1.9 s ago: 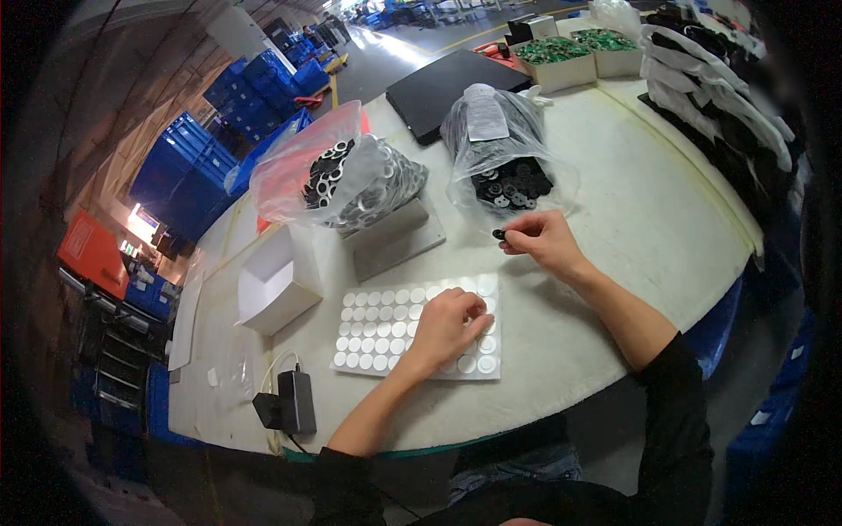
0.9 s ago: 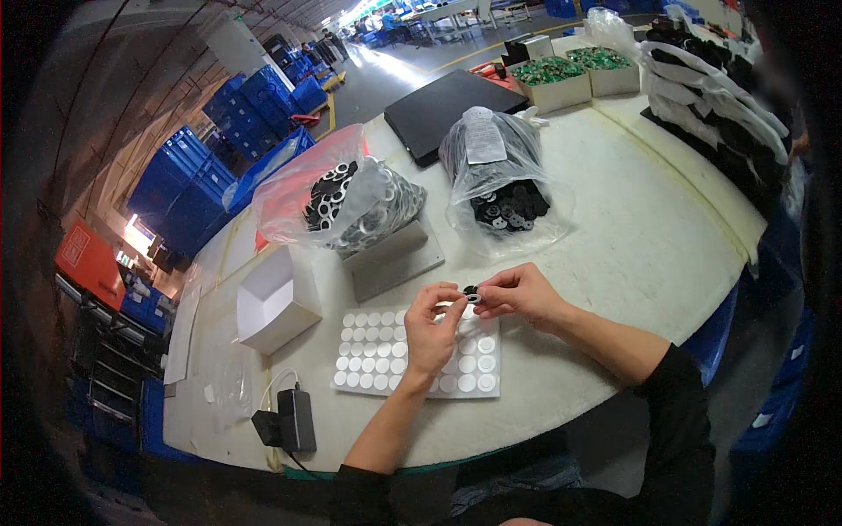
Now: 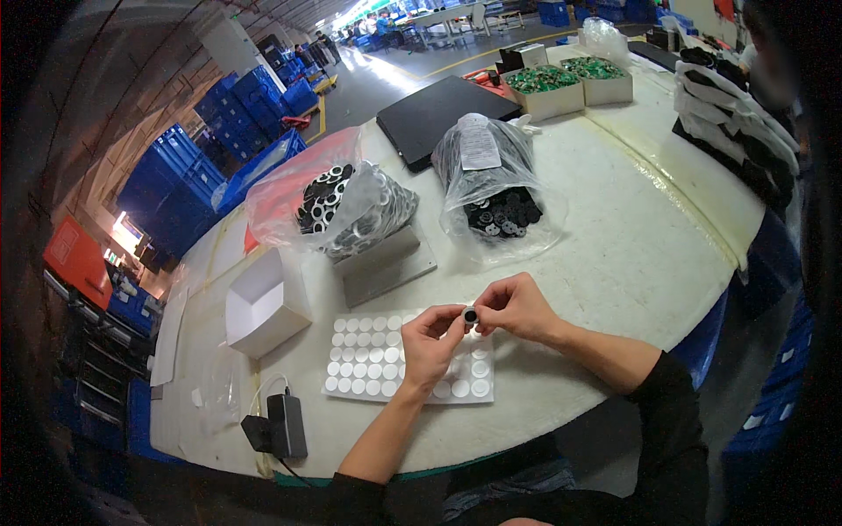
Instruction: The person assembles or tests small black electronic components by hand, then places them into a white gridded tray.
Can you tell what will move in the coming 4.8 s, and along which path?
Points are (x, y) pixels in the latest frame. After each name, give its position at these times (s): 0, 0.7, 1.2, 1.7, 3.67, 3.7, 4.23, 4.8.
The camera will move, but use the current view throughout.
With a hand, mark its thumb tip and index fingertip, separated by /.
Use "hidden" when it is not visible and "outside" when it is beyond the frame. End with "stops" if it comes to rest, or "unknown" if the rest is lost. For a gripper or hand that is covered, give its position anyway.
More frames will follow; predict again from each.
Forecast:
small black round disc: (470, 316) (479, 333) (462, 313) hidden hidden hidden hidden hidden
small black round disc: hidden hidden hidden (513, 238) (477, 268) (474, 270) (465, 306) (468, 313)
white adhesive ring: (470, 316) (479, 333) (462, 313) hidden hidden hidden hidden hidden
white adhesive ring: hidden hidden hidden hidden (458, 300) (453, 300) (463, 309) (468, 314)
left hand: (461, 314)/(465, 307) (474, 336)/(479, 322) (457, 314)/(457, 309) (328, 185)/(323, 181) (453, 301)/(452, 304) (448, 298)/(449, 302) (454, 309)/(454, 305) (457, 315)/(459, 308)
right hand: (476, 313)/(476, 313) (480, 322)/(493, 329) (522, 229)/(529, 226) (519, 242)/(522, 241) (483, 270)/(478, 269) (482, 270)/(478, 270) (473, 305)/(468, 305) (475, 313)/(472, 313)

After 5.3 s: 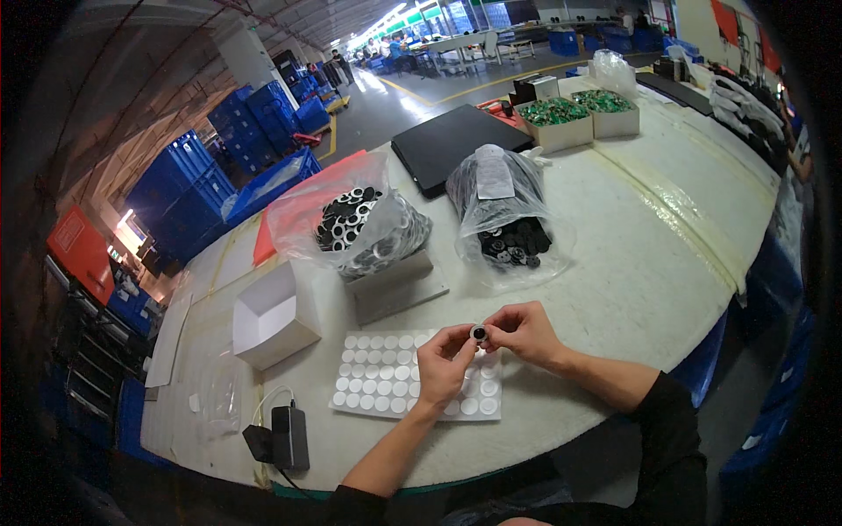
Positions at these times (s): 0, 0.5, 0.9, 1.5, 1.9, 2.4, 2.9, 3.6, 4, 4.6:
small black round disc: hidden hidden hidden hidden hidden (524, 258) (499, 294) (483, 316) (474, 329) (465, 343)
left hand: (472, 337)/(475, 330) (474, 346)/(476, 337) (477, 336)/(474, 336) (483, 350)/(484, 339) (396, 250)/(390, 237) (399, 275)/(392, 272) (470, 354)/(469, 343) (474, 414)/(474, 405) (466, 417)/(463, 415) (446, 357)/(444, 351)
right hand: (485, 329)/(483, 330) (482, 346)/(483, 344) (482, 344)/(483, 340) (482, 316)/(493, 312) (535, 266)/(538, 262) (527, 259)/(529, 258) (504, 292)/(503, 296) (489, 315)/(487, 317) (481, 328)/(477, 329) (474, 342)/(468, 345)

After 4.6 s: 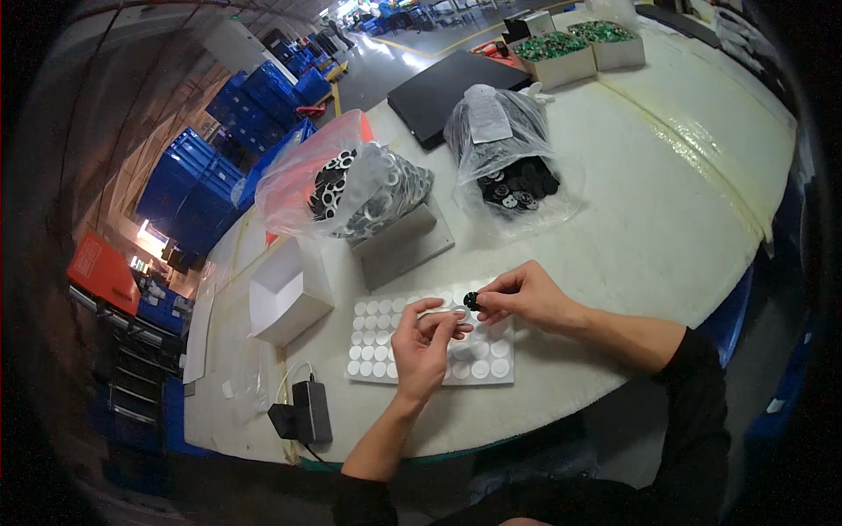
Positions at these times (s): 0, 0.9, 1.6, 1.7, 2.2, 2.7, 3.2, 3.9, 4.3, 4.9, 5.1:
small black round disc: (472, 301) (481, 311) (489, 328) (486, 330) (485, 312) (470, 300) (330, 167) hidden hidden hidden hidden
small black round disc: hidden hidden hidden hidden hidden hidden hidden (490, 257) (485, 271) (476, 286) (474, 283)
white adhesive ring: (458, 310) (481, 313) (489, 328) (488, 325) (485, 312) (470, 300) (330, 167) hidden hidden hidden hidden
white adhesive ring: hidden hidden hidden hidden hidden hidden hidden hidden hidden (457, 291) (475, 289)
left hand: (451, 318)/(449, 312) (470, 311)/(474, 305) (478, 326)/(484, 318) (477, 332)/(482, 325) (475, 311)/(478, 312) (460, 308)/(463, 303) (324, 171)/(323, 173) (477, 356)/(469, 347) (475, 349)/(470, 348) (451, 296)/(450, 289) (466, 297)/(465, 291)
right hand: (481, 300)/(477, 303) (486, 310)/(485, 309) (495, 322)/(501, 318) (491, 329)/(500, 322) (520, 218)/(525, 217) (535, 200)/(534, 195) (532, 202)/(529, 194) (498, 259)/(495, 251) (492, 275)/(489, 269) (487, 285)/(482, 285) (487, 280)/(480, 282)

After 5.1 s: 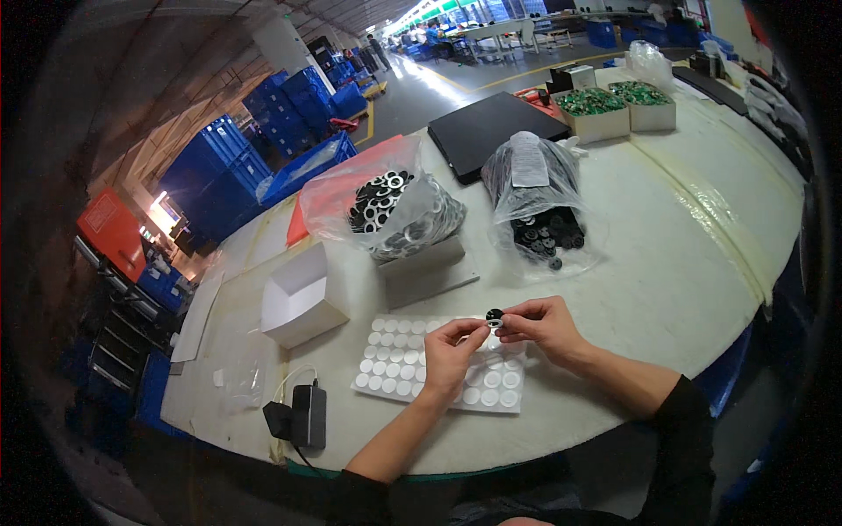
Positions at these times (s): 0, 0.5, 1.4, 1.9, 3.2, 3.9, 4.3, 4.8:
small black round disc: (495, 317) (492, 328) (495, 353) (499, 346) hidden hidden hidden hidden
small black round disc: (555, 263) (555, 263) (555, 263) (555, 263) (550, 264) (527, 286) (507, 306) (493, 326)
white adhesive ring: (493, 323) (492, 329) (495, 353) (499, 346) hidden hidden hidden hidden
white adhesive ring: hidden hidden hidden hidden hidden hidden (478, 350) (492, 332)
left hand: (484, 330)/(484, 323) (484, 333)/(482, 328) (494, 355)/(493, 349) (492, 340)/(492, 340) (363, 175)/(353, 166) (496, 369)/(492, 363) (473, 347)/(474, 346) (484, 330)/(483, 325)
right hand: (508, 316)/(500, 317) (503, 330)/(496, 328) (500, 351)/(502, 351) (503, 348)/(503, 344) (551, 269)/(556, 261) (530, 289)/(530, 277) (516, 309)/(513, 308) (506, 325)/(500, 327)

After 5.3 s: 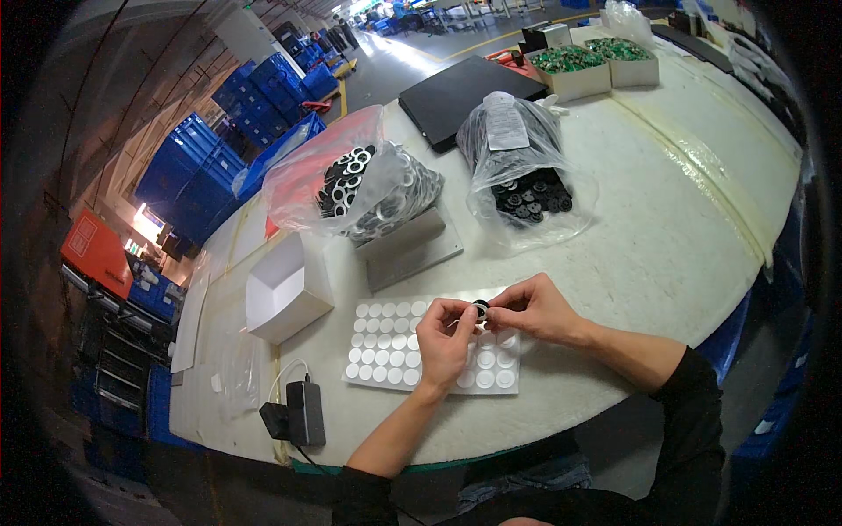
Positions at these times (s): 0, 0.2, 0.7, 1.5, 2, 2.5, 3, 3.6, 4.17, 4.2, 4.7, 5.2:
small black round disc: (480, 310) (483, 314) (487, 314) (489, 321) (494, 336) (467, 311) (331, 150) hidden hidden hidden hidden hidden
small black round disc: hidden hidden hidden hidden hidden hidden (563, 207) (517, 243) (497, 273) (496, 274) (495, 274) (493, 284)
white adhesive ring: (480, 313) (483, 315) (487, 314) (491, 320) (499, 334) (475, 306) (335, 149) hidden hidden hidden hidden hidden
left hand: (474, 308)/(470, 306) (476, 311)/(471, 306) (477, 319)/(478, 312) (482, 323)/(484, 306) (494, 338)/(496, 326) (463, 309)/(467, 306) (326, 151)/(323, 151) (458, 299)/(453, 291) (485, 326)/(483, 325) (485, 325)/(482, 324) (485, 322)/(480, 317) (466, 307)/(468, 306)
right hand: (491, 313)/(487, 311) (492, 313)/(487, 314) (493, 313)/(490, 317) (501, 322)/(500, 319) (492, 320)/(512, 318) (566, 212)/(569, 198) (563, 213)/(567, 199) (524, 249)/(522, 242) (503, 276)/(502, 270) (502, 278)/(502, 272) (501, 278)/(500, 273) (502, 285)/(498, 282)

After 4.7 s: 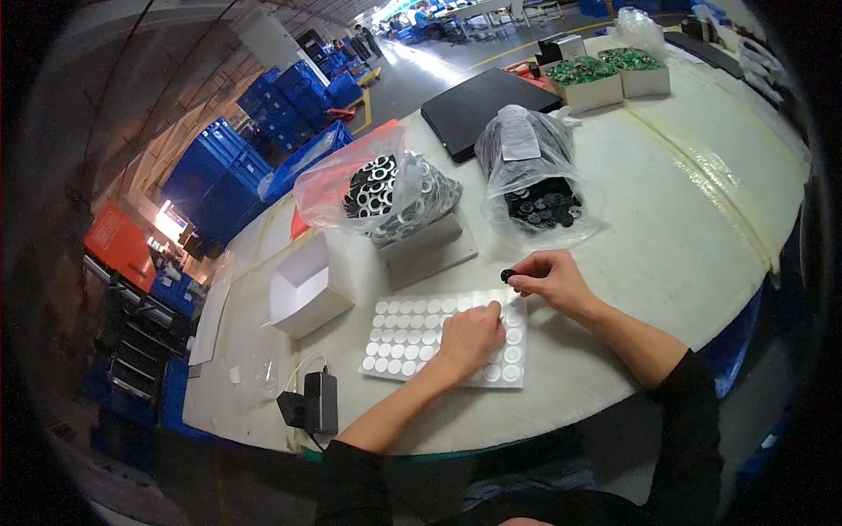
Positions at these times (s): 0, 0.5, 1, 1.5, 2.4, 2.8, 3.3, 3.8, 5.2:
small black round disc: (508, 276) (505, 285) (495, 302) (498, 309) (498, 312) (508, 329) (499, 315) (365, 172) hidden
small black round disc: hidden hidden hidden hidden hidden hidden hidden (561, 222) (511, 281)
white adhesive ring: hidden (487, 306) (498, 310) (498, 312) (498, 312) (508, 329) (499, 315) (365, 172) hidden
left hand: (497, 322)/(493, 318) (480, 307)/(482, 306) (490, 311)/(487, 305) (489, 314)/(487, 304) (493, 315)/(495, 309) (502, 331)/(506, 326) (502, 317)/(500, 317) (371, 174)/(361, 172) (472, 290)/(475, 291)
right hand: (513, 280)/(513, 276) (514, 287)/(510, 285) (507, 300)/(502, 302) (507, 312)/(504, 310) (506, 312)/(508, 311) (508, 321)/(516, 320) (569, 222)/(577, 213) (560, 225)/(559, 218) (520, 277)/(515, 278)

